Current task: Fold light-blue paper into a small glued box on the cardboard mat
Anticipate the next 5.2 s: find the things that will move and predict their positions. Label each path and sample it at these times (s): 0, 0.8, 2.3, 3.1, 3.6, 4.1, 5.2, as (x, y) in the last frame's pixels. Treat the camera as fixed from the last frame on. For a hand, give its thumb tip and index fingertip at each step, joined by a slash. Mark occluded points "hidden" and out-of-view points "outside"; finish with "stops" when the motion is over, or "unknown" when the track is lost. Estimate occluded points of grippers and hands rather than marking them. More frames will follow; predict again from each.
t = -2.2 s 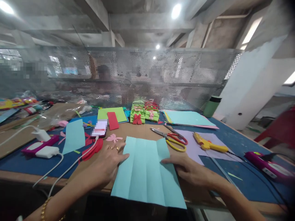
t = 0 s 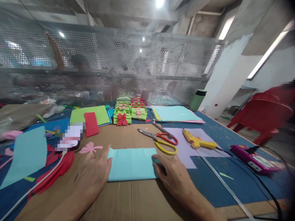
left hand: (109, 156)/(109, 145) (107, 157)/(105, 155) (108, 156)/(108, 158) (122, 162)/(116, 159) (134, 168)/(119, 159) stops
right hand: (157, 164)/(153, 162) (157, 161)/(153, 159) (159, 163)/(154, 160) (149, 175)/(139, 170) (147, 181)/(138, 175) (157, 190)/(153, 189) (144, 177)/(154, 182)

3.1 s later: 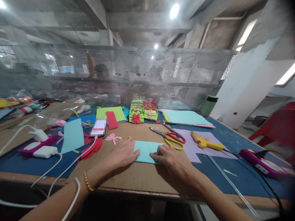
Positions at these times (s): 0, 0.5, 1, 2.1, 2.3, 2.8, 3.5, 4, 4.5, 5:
left hand: (138, 150)/(133, 148) (147, 155)/(134, 148) (147, 156)/(134, 148) (147, 156)/(134, 147) (147, 156)/(134, 148) (147, 155)/(134, 148) (147, 158)/(143, 156) (147, 162)/(140, 160) (126, 159)/(121, 161) (115, 152)/(114, 149)
right hand: (159, 161)/(151, 157) (158, 165)/(150, 160) (165, 174)/(162, 173) (155, 163)/(163, 168) (158, 166)/(164, 169) (177, 166)/(183, 171) (156, 160)/(158, 160) (156, 159)/(158, 160) (156, 158)/(160, 160) (157, 156)/(161, 160)

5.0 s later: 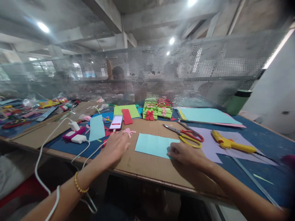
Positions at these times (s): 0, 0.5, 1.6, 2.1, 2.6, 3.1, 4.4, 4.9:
left hand: (131, 143)/(130, 141) (145, 166)/(143, 158) (146, 180)/(144, 152) (148, 188)/(145, 153) (156, 158)/(158, 154) (154, 152)/(155, 157) (150, 152)/(152, 156) (152, 154)/(153, 156)

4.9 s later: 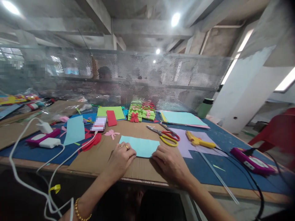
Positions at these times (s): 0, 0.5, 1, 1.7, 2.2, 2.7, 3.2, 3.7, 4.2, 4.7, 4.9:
left hand: (134, 154)/(135, 156) (132, 154)/(134, 156) (132, 152)/(131, 154) (131, 150)/(130, 152) (131, 151)/(131, 152) (131, 150)/(133, 153) (130, 156)/(132, 155) (146, 171)/(150, 156) (146, 170)/(151, 156) (146, 170)/(150, 155) (143, 169)/(144, 154)
right hand: (154, 155)/(154, 161) (153, 155)/(154, 161) (154, 153)/(154, 157) (154, 154)/(154, 156) (155, 155)/(154, 156) (157, 156)/(156, 156) (157, 155)/(156, 157) (158, 154)/(158, 157) (156, 165)/(154, 160) (156, 164)/(153, 159) (155, 164)/(147, 153)

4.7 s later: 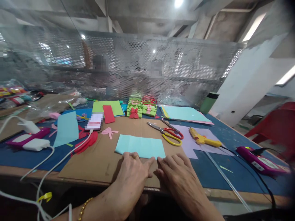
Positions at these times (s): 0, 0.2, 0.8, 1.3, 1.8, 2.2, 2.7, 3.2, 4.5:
left hand: (148, 173)/(152, 157) (145, 172)/(146, 156) (119, 156)/(120, 154) (119, 156)/(123, 152) (119, 150)/(120, 157) (118, 149)/(120, 157) (124, 162)/(122, 157) (129, 165)/(127, 152) (124, 154)/(118, 152)
right hand: (159, 168)/(156, 162) (158, 168)/(149, 156) stops

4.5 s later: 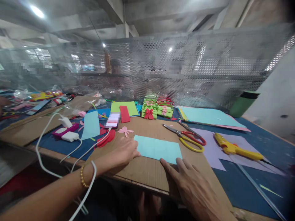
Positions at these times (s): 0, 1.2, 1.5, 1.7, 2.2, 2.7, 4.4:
left hand: (138, 154)/(133, 151) (130, 155)/(125, 153) (128, 149)/(126, 150) (141, 149)/(140, 153) (145, 154)/(144, 156) (148, 154)/(145, 154) (154, 158)/(146, 154)
right hand: (180, 173)/(164, 159) (178, 175)/(162, 160) (178, 175)/(162, 160) (177, 174)/(162, 160) (164, 172)/(161, 167) (157, 172)/(150, 159) (177, 159)/(179, 164)

